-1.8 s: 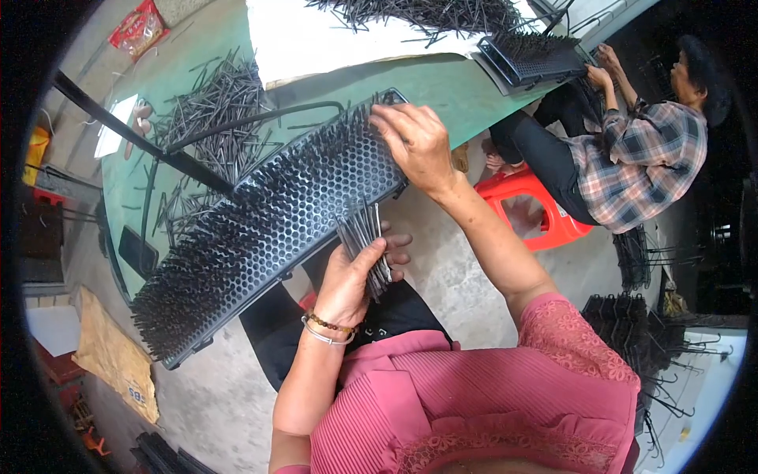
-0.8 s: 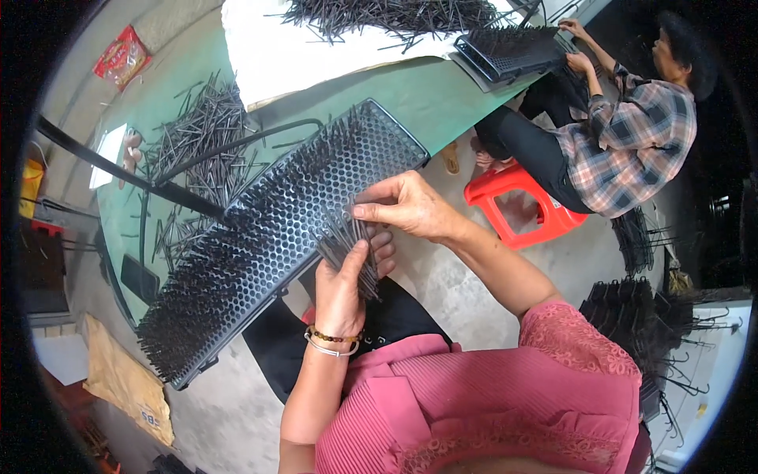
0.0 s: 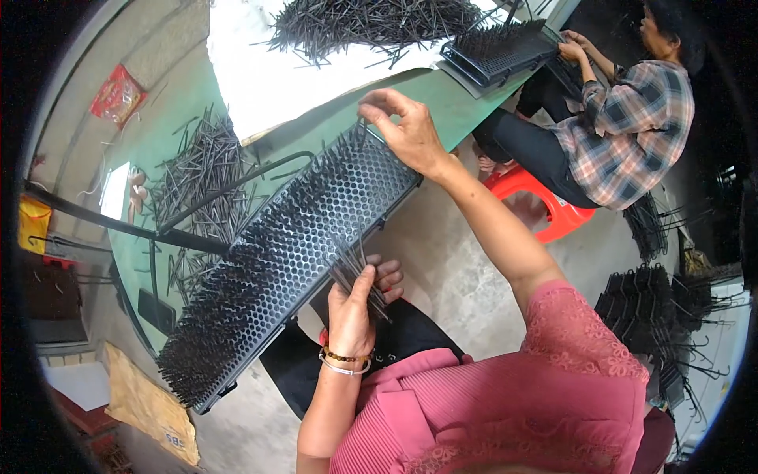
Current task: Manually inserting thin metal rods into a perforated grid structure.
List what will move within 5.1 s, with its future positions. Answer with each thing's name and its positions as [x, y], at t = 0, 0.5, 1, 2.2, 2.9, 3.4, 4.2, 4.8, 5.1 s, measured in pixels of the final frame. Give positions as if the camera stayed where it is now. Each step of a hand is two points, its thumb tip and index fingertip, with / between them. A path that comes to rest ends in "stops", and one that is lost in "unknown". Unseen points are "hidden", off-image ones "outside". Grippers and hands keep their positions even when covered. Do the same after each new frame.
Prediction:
bundle of thin metal rods: [356, 277] [359, 275] [355, 271] [360, 262] [366, 268] [368, 266] [365, 258] stops
few thin metal rods: [361, 128] hidden hidden hidden [382, 120] hidden hidden hidden hidden
left hand: [369, 266]/[378, 259] [370, 267]/[378, 260] [368, 259]/[378, 250] [367, 254]/[377, 251] [370, 252]/[382, 248] [371, 255]/[386, 253] [374, 253]/[394, 251] stops
right hand: [367, 111]/[368, 101] [361, 131]/[362, 122] [359, 164]/[357, 156] [356, 132]/[354, 119] [387, 102]/[384, 94] [360, 112]/[356, 102] [366, 236]/[364, 235] [369, 223]/[363, 224] [365, 216]/[360, 221]

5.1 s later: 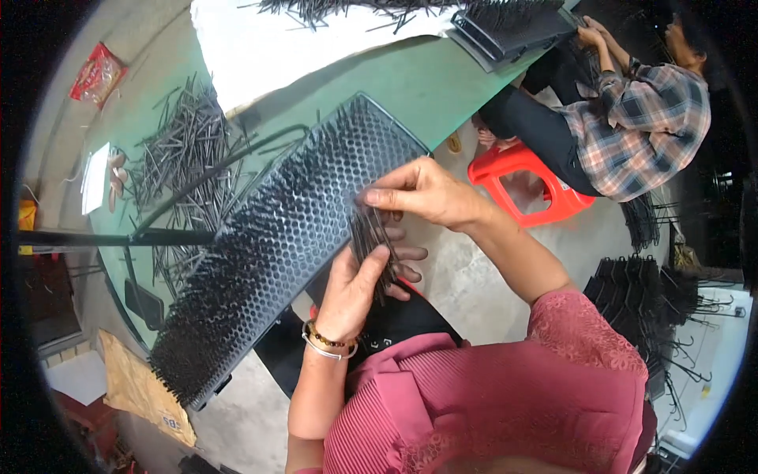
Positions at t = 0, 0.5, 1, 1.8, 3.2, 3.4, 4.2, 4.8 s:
bundle of thin metal rods: [371, 243] [368, 258] [376, 257] [376, 256] [363, 251] [365, 251] [366, 237] [370, 252]
few thin metal rods: hidden [394, 133] [369, 97] hidden hidden hidden hidden hidden
few thin metal rods: hidden hidden hidden hidden hidden hidden [377, 207] [362, 95]
right hand: [370, 202]/[363, 206] [409, 105]/[400, 97] [376, 78]/[370, 70] [366, 103]/[360, 90] [374, 106]/[352, 92] [375, 112]/[359, 95] [378, 180]/[370, 170] [362, 96]/[360, 75]

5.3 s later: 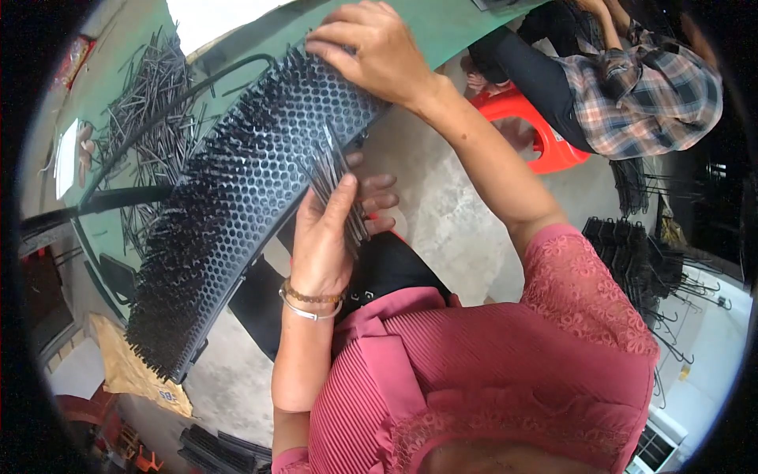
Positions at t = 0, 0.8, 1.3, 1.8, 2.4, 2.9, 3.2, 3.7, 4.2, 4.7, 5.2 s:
bundle of thin metal rods: [339, 187] [330, 202] [340, 208] [341, 211] [336, 203] [338, 210] [334, 205] [336, 208] [336, 209] [337, 216] [340, 216]
few thin metal rods: hidden [355, 73] [352, 26] [337, 30] hidden hidden hidden hidden hidden hidden hidden
few thin metal rods: hidden hidden hidden hidden hidden hidden hidden hidden [356, 42] [330, 35] [317, 39]
left hand: [350, 177]/[361, 164] [337, 185]/[353, 170] [347, 193]/[363, 181] [354, 199]/[367, 182] [349, 191]/[364, 173] [347, 193]/[359, 174] [343, 191]/[359, 173] [345, 193]/[370, 183] [349, 193]/[359, 176] [345, 202]/[356, 182] [349, 203]/[362, 184]
right hand: [320, 49]/[322, 38] [371, 47]/[364, 34] [352, 12]/outside [337, 37]/[334, 18] [352, 44]/[349, 33] [335, 42]/[330, 25] [335, 42]/[337, 23] [336, 175]/[339, 173] [349, 40]/[355, 20] [326, 39]/[339, 19] [320, 51]/[331, 33]

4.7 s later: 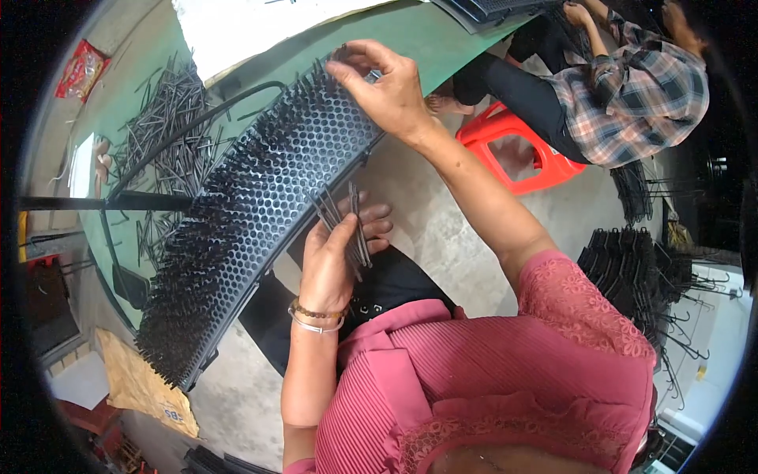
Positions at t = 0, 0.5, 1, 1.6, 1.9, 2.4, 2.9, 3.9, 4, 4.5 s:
bundle of thin metal rods: [345, 228] [348, 228] [351, 227] [344, 216] [339, 220] [342, 235] [347, 237] [339, 241] [331, 244] [351, 242]
few thin metal rods: hidden hidden hidden hidden [347, 169] [311, 83] [310, 82] hidden hidden hidden
few thin metal rods: hidden hidden hidden hidden hidden hidden hidden hidden [338, 203] [303, 90]
left hand: [352, 214]/[362, 197] [356, 215]/[367, 199] [358, 213]/[370, 198] [348, 193]/[360, 181] [358, 208]/[367, 196] [357, 221]/[367, 207] [355, 226]/[372, 210] [342, 222]/[366, 210] [340, 220]/[361, 204] [351, 231]/[362, 212]
right hand: [332, 69]/[342, 51] [327, 79]/[336, 63] [331, 82]/[333, 64] [345, 184]/[346, 183] [346, 130]/[339, 129] [315, 74]/[310, 69] [314, 88]/[313, 81] [326, 211]/[329, 211] [322, 171]/[319, 164] [303, 90]/[306, 75]

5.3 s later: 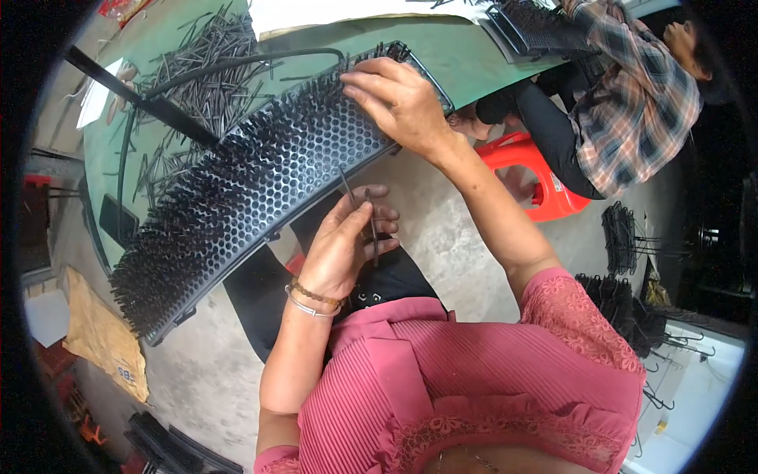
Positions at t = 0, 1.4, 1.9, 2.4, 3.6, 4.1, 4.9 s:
bundle of thin metal rods: [361, 214] [366, 216] [346, 270] [337, 257] [338, 285] [334, 295] [281, 324]
few thin metal rods: hidden [355, 192] [360, 74] [348, 74] hidden hidden hidden
left hand: [368, 203]/[383, 193] [375, 227]/[387, 217] [350, 261]/[327, 241] [342, 256]/[332, 244] [340, 270]/[340, 253] [334, 280]/[336, 264] [268, 296]/[285, 279]
right hand: [355, 92]/[350, 71] [363, 182]/[353, 174] [372, 79]/[370, 66] [353, 82]/[354, 68] [347, 90]/[338, 72] [352, 91]/[348, 77] [350, 78]/[348, 63]

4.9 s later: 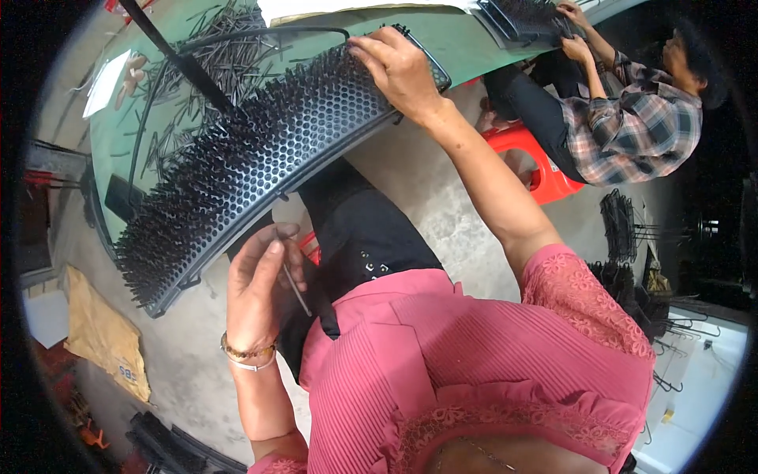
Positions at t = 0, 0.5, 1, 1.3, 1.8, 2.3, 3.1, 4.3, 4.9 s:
bundle of thin metal rods: [290, 275] [210, 280] hidden hidden hidden hidden hidden hidden hidden
handful of thin metal rods: hidden hidden hidden hidden [218, 53] [216, 72] [183, 53] [167, 53] [97, 201]
left hand: [278, 243]/[295, 231] [180, 241]/[195, 218] [73, 171]/[88, 161] [139, 63]/[144, 65] [232, 59]/[206, 43] [229, 84]/[211, 65] [197, 40]/[194, 46] [185, 34]/[180, 43] [71, 171]/[89, 164]
right hand: [357, 53]/[355, 40] [356, 62]/[343, 47] [364, 56]/[357, 42] [357, 204]/[351, 192] [343, 224]/[339, 219] [338, 230]/[340, 226] [336, 227]/[331, 214] [329, 209]/[327, 204] [278, 181]/[245, 181]

